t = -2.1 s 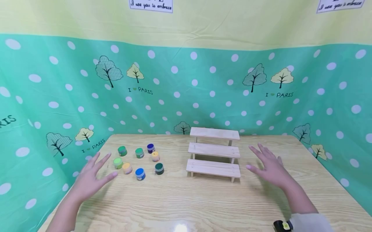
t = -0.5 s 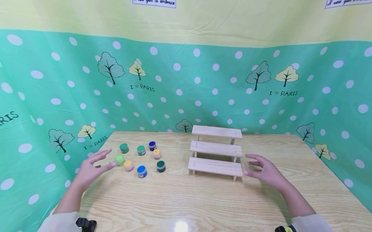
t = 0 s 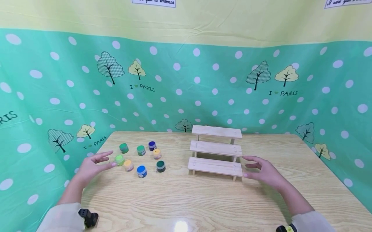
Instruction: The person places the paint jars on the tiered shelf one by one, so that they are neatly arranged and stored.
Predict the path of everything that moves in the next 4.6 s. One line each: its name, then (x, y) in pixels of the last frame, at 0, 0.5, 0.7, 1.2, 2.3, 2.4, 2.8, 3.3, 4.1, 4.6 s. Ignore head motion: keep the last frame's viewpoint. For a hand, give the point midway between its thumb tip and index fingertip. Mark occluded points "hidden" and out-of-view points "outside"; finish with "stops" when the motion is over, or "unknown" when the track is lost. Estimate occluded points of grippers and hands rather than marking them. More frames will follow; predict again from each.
light green paint jar: (120, 160) (120, 160) (120, 160) (119, 160) (119, 157) (120, 156) (125, 151) (134, 150) (147, 150) (157, 152)
left hand: (109, 158) (112, 158) (112, 158) (115, 159) (117, 155) (118, 154) (123, 150) (132, 149) (145, 150) (156, 152)
right hand: (243, 166) (240, 169) (239, 170) stops

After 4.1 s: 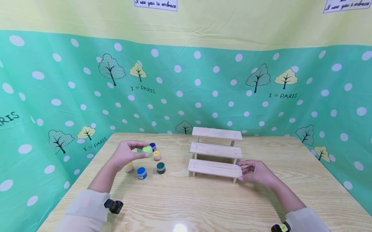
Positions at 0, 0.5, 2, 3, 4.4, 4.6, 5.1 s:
light green paint jar: (148, 151) (158, 153) (187, 154) (204, 150) (225, 138) (226, 136) (228, 133)
left hand: (146, 151) (156, 153) (187, 154) (204, 150) (225, 137) (226, 136) (228, 132)

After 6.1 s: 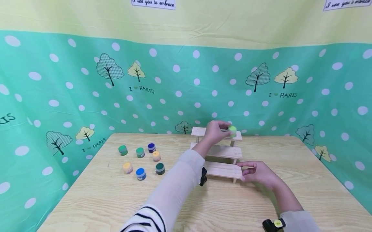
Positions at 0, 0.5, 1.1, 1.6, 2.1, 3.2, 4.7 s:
left hand: (231, 130) (224, 130) (220, 134) (216, 136) (212, 142) (193, 148) (148, 154)

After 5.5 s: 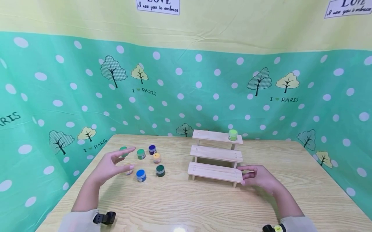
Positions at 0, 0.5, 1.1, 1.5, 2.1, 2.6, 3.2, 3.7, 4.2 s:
light orange paint jar: (129, 171) (129, 171) (128, 169) (128, 169) (128, 167) (131, 162) (138, 156) (146, 156) (155, 156)
left hand: (130, 158) (128, 163) (126, 169) (126, 169) (127, 167) (128, 161) (136, 156) (144, 157) (154, 158)

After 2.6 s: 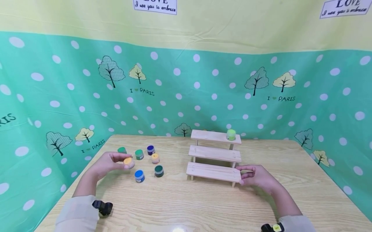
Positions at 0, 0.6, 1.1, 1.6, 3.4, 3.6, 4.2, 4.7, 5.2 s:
light orange paint jar: (129, 163) (136, 158) (144, 158) (154, 158) (190, 155) (194, 154) (205, 150) (210, 145) (215, 139)
left hand: (127, 162) (134, 157) (143, 158) (153, 159) (190, 156) (194, 155) (205, 152) (211, 145) (216, 139)

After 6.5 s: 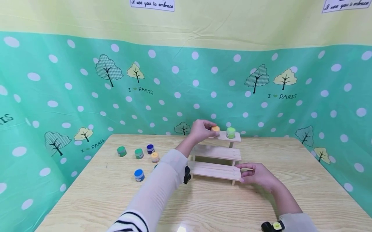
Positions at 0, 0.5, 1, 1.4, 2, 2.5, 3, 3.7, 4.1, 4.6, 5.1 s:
left hand: (216, 131) (215, 131) (210, 129) (205, 128) (197, 134) (193, 141) (183, 145) (167, 152) (157, 156) (146, 163) (138, 169)

